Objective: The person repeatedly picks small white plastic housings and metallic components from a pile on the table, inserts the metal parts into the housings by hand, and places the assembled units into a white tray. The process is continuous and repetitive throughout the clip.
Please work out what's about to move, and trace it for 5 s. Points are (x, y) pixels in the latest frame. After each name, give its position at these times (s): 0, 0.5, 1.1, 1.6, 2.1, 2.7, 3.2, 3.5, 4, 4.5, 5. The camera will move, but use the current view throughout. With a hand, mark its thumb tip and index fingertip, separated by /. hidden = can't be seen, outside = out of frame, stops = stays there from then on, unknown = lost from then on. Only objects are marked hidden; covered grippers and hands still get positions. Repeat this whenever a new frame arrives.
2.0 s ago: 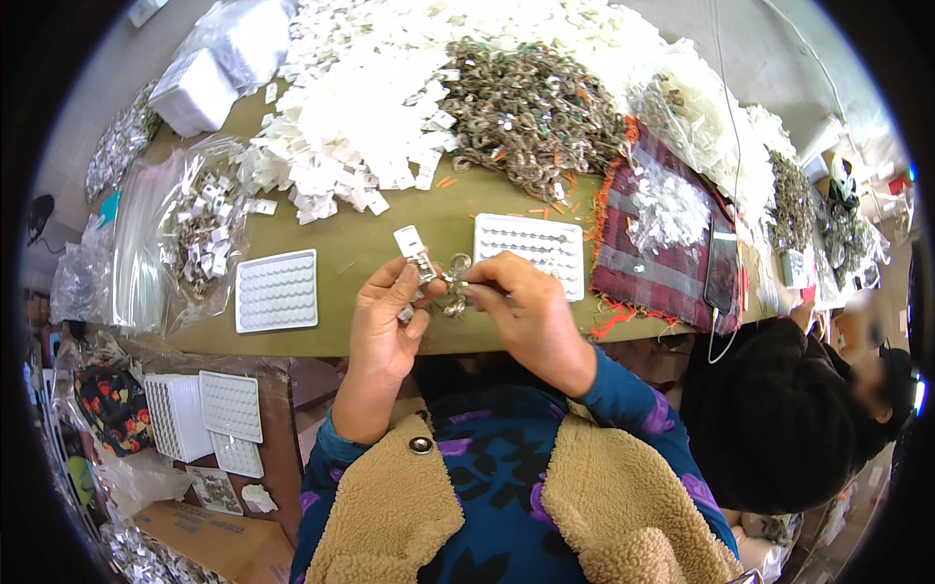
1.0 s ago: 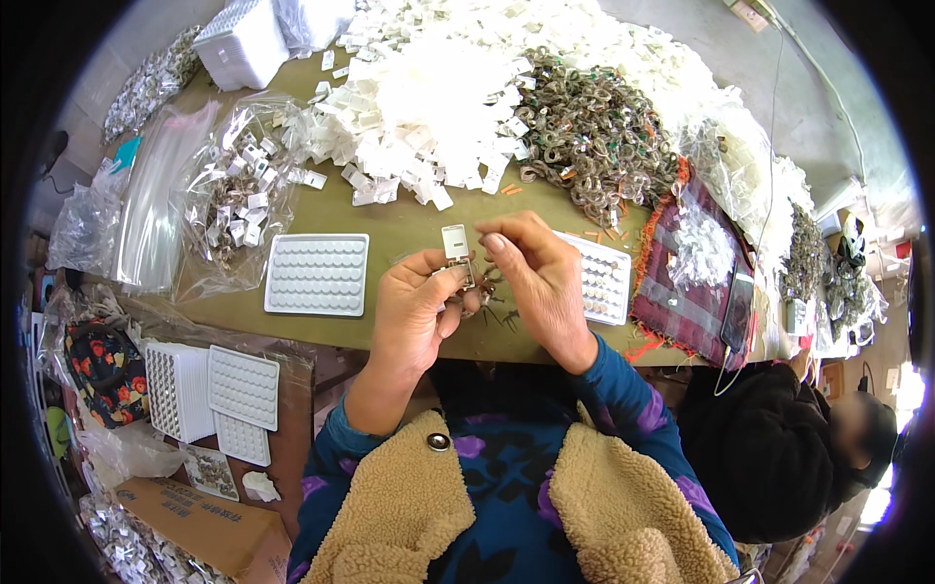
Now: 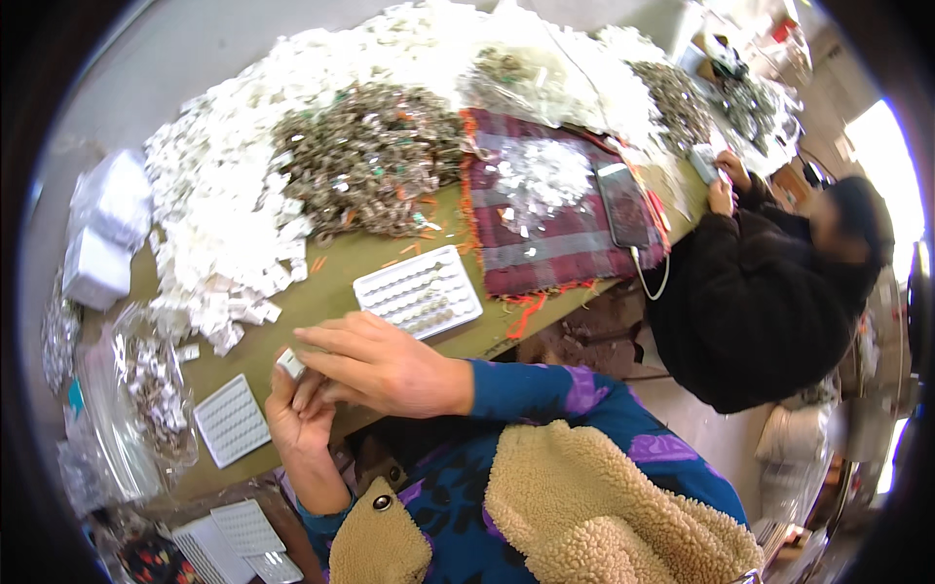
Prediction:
bunch of white housings with wire lights: (292, 366) (312, 363) (319, 363) (321, 363) (335, 350) (334, 364) (342, 369) (345, 375) (337, 369) (339, 360) (341, 360)
left hand: (267, 362)/(284, 351) (269, 353)/(283, 340) (276, 355)/(292, 343) (278, 355)/(293, 342) (308, 345)/(316, 326) (305, 360)/(323, 341) (322, 351)/(340, 348) (343, 351)/(349, 355) (319, 350)/(336, 347) stops
right hand: (341, 394)/(319, 359) (528, 258)/(529, 252) (555, 241)/(549, 228) (552, 242)/(551, 229) (475, 266)/(472, 261) (343, 339)/(330, 334) (356, 357)/(334, 347) (365, 366)/(346, 354) (346, 359)/(326, 350) (349, 338)/(342, 335) (344, 345)/(341, 340)

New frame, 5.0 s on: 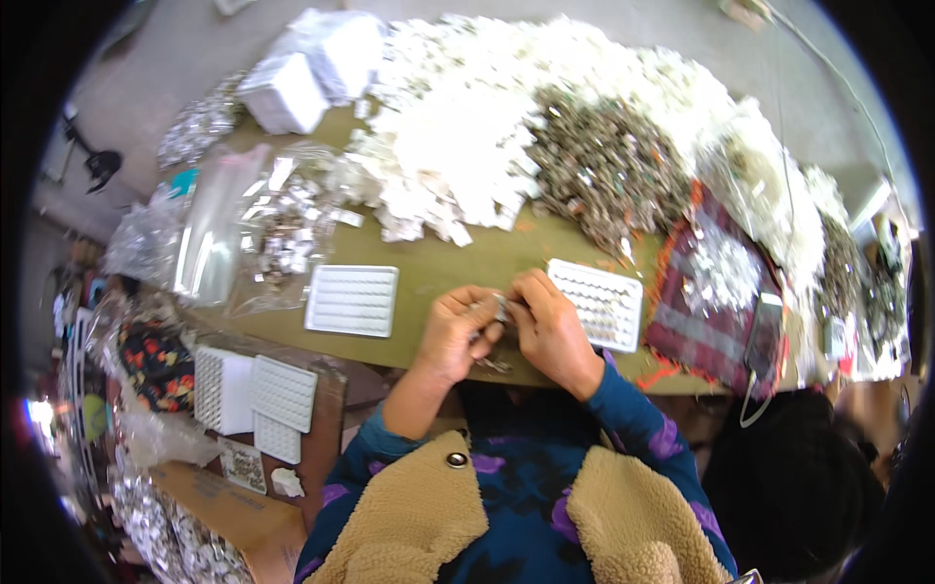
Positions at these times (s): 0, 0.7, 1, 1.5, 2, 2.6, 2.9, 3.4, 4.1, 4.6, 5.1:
bunch of white housings with wire lights: (500, 314) (402, 301) (422, 306) (468, 310) (481, 319) (481, 326) (479, 327) (473, 328) (310, 226) hidden hidden
left hand: (490, 300)/(498, 302) (370, 274)/(381, 272) (387, 280)/(405, 277) (440, 289)/(464, 278) (457, 300)/(476, 294) (491, 325)/(487, 315) (479, 319)/(483, 314) (455, 302)/(466, 305) (322, 222)/(310, 208) (434, 256)/(430, 254) (470, 266)/(477, 235)
right hand: (513, 304)/(515, 298) (570, 349)/(572, 343) (521, 364)/(528, 353) (498, 323)/(510, 311) (512, 317)/(515, 310) (514, 341)/(515, 330) (521, 336)/(521, 325) (521, 364)/(516, 354) (553, 339)/(554, 327) (546, 344)/(547, 336) (553, 367)/(556, 360)

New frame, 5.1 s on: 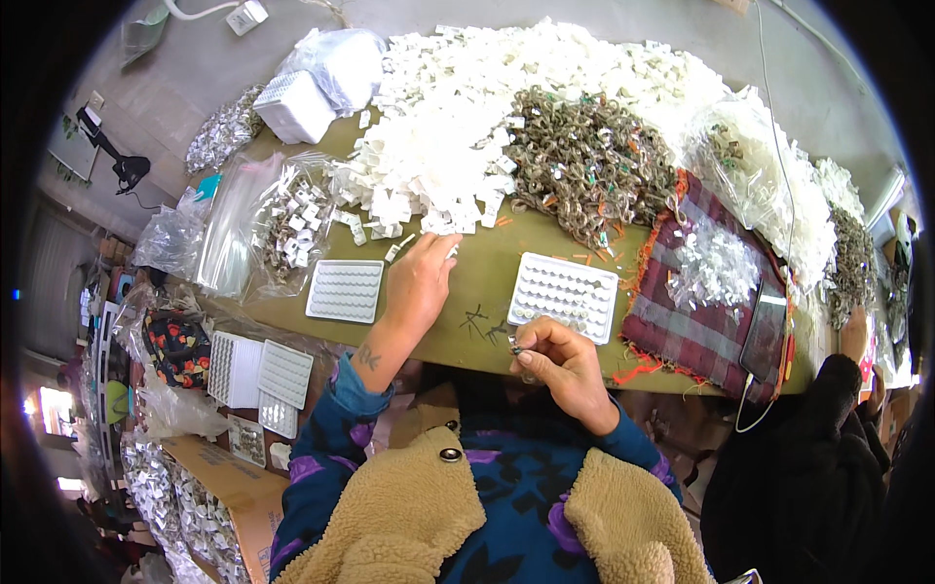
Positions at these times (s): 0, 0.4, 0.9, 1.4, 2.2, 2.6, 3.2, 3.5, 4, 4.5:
coiled wire light string: (511, 340) (511, 335) (505, 338) (498, 348) (480, 350) (491, 341) (498, 362) (507, 370) (500, 371) (500, 369)
white hinged plastic housing: (450, 251) (446, 279) (472, 328) (474, 331) (468, 329) (454, 341) (455, 356) (457, 358) (446, 347) (454, 356)
left hand: (452, 261)/(456, 231) (442, 298)/(441, 282) (472, 347)/(472, 320) (464, 342)/(478, 326) (458, 338)/(470, 334) (468, 348)/(462, 330) (475, 369)/(460, 352) (483, 369)/(467, 351) (462, 358)/(453, 344) (471, 368)/(460, 353)
right hand: (519, 356)/(522, 349) (520, 344)/(520, 341) (511, 343)/(508, 340) (504, 349)/(506, 346) (473, 359)/(477, 345) (500, 352)/(498, 346) (491, 367)/(498, 358) (495, 370)/(501, 366) (490, 371)/(490, 365) (493, 364)/(495, 361)

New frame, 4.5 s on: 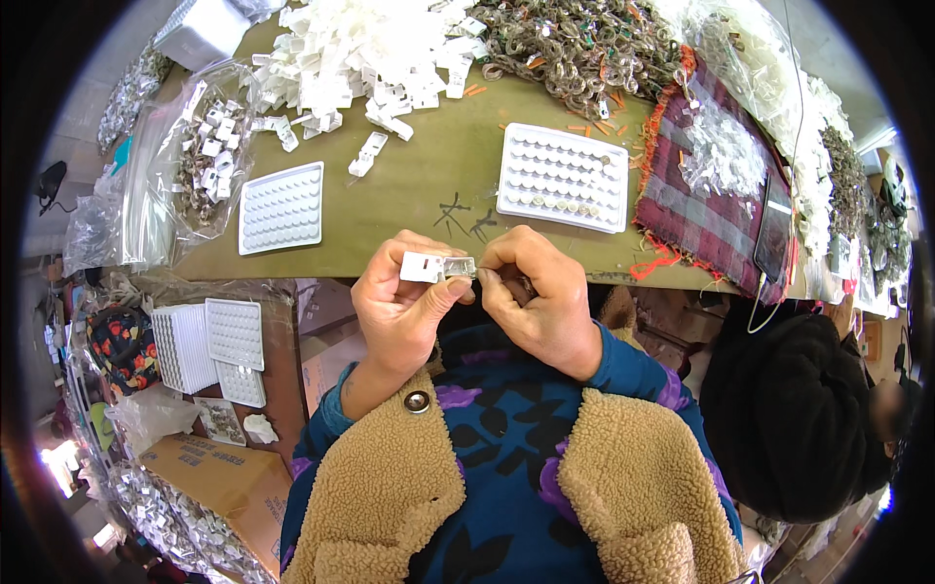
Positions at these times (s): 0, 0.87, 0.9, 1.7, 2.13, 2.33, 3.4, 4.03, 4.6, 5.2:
coiled wire light string: (500, 276) hidden hidden (555, 278) (554, 272) (557, 266) (547, 284) (549, 268) (536, 290) (521, 312)
white hinged plastic housing: (437, 267) (484, 236) (488, 236) (535, 238) (532, 230) (532, 231) (517, 247) (525, 232) (492, 238) (494, 265)
left hand: (463, 281)/(443, 263) (480, 264)/(489, 250) (482, 263)/(491, 250) (528, 247)/(540, 236) (522, 240)/(537, 232) (521, 242)/(537, 231) (521, 259)/(528, 246) (515, 245)/(531, 230) (480, 256)/(497, 248) (496, 281)/(507, 270)
right hand: (487, 270)/(492, 267) (512, 273)/(503, 259) (514, 277)/(505, 263) (599, 216)/(607, 207) (600, 208)/(591, 186) (594, 221)/(590, 206) (621, 172)/(623, 155) (559, 246)/(562, 226) (493, 294)/(500, 254) (509, 257)/(500, 246)

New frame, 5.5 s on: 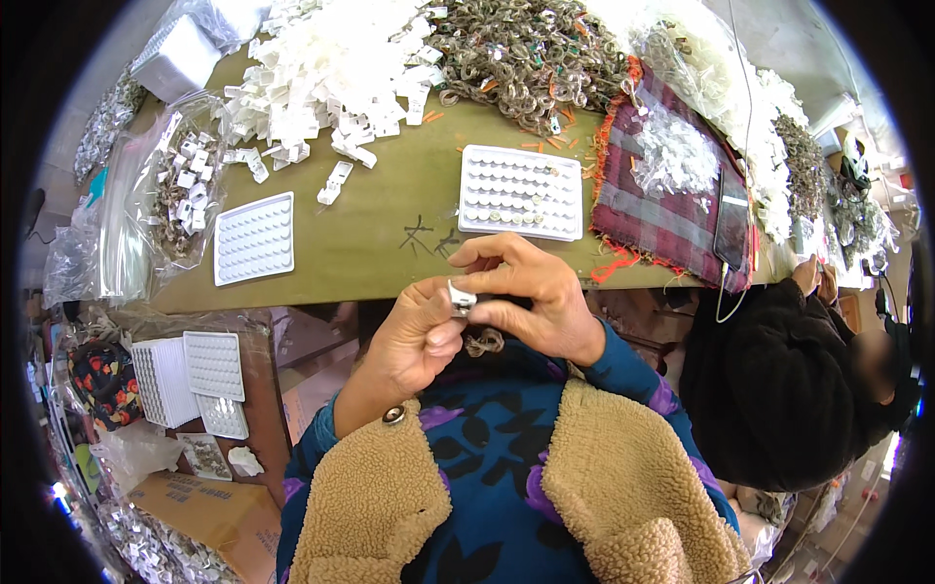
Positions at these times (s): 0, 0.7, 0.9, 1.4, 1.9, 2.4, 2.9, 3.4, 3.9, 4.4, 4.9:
coiled wire light string: (484, 342) (517, 310) (521, 305) (528, 306) (532, 297) (495, 305) hidden hidden hidden hidden hidden
white hinged plastic housing: (460, 298) (490, 291) (496, 282) (501, 288) (508, 285) (474, 292) (473, 288) (470, 284) (445, 271) hidden hidden
white hinged plastic housing: (335, 182) (335, 182) (335, 182) (335, 182) (335, 182) (335, 182) (335, 182) (335, 182) (335, 182) (335, 182) (458, 270)
left hand: (436, 285)/(462, 287) (476, 277)/(488, 274) (482, 266)/(493, 267) (493, 275)/(495, 278) (498, 275)/(509, 269) (452, 283)/(477, 268) (451, 280)/(476, 268) (450, 278)/(473, 263) (432, 266)/(438, 248) (334, 196)/(316, 184) (449, 281)/(440, 260)
right hand: (471, 317)/(458, 285) (616, 254)/(623, 247) (669, 215)/(668, 205) (667, 220)/(667, 212) (625, 214)/(631, 208) (492, 290)/(498, 277) (488, 288)/(491, 275) (491, 282)/(493, 271) (473, 278)/(468, 266) (467, 292)/(464, 282) (459, 272)/(461, 264)

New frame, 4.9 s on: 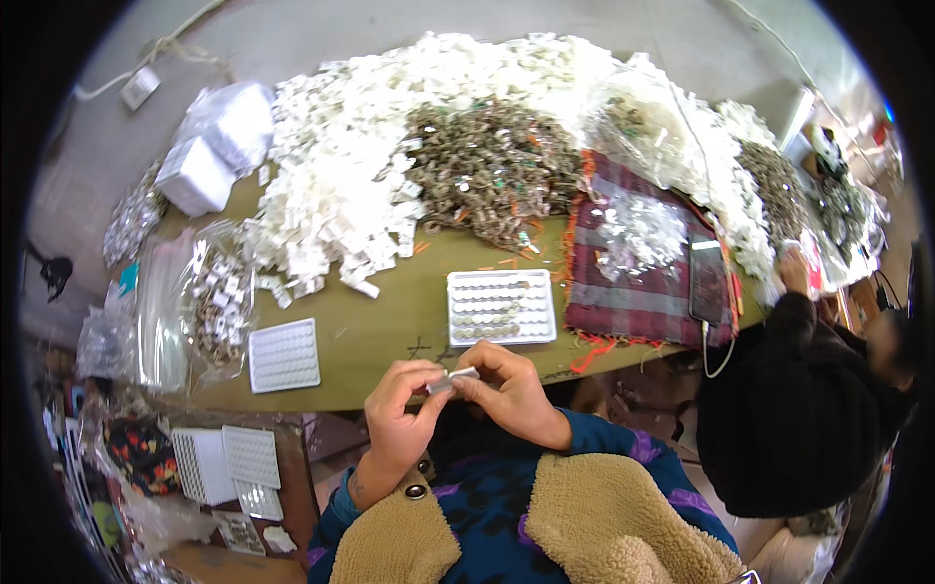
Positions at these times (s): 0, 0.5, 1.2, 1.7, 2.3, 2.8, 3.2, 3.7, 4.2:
white hinged plastic housing: (451, 380) (450, 390) (439, 378) (435, 371) (413, 359) (410, 381) (444, 403) (411, 373) (426, 370)
coiled wire light string: hidden hidden hidden (538, 184) (488, 196) (455, 403) (447, 378) (461, 398) (454, 395)
left hand: (447, 387)/(437, 372) (441, 401)/(454, 386) (428, 386)/(441, 375) (427, 379)/(442, 368) (406, 369)/(425, 353) (399, 396)/(427, 377) (450, 418)/(448, 396) (414, 391)/(422, 367) (422, 383)/(435, 364)
right hand: (454, 379)/(456, 372) (524, 284)/(524, 277) (518, 253)/(522, 241) (537, 173)/(541, 184) (498, 186)/(503, 182) (472, 403)/(475, 395) (457, 388)/(457, 377) (455, 388)/(452, 379) (449, 385)/(449, 383)

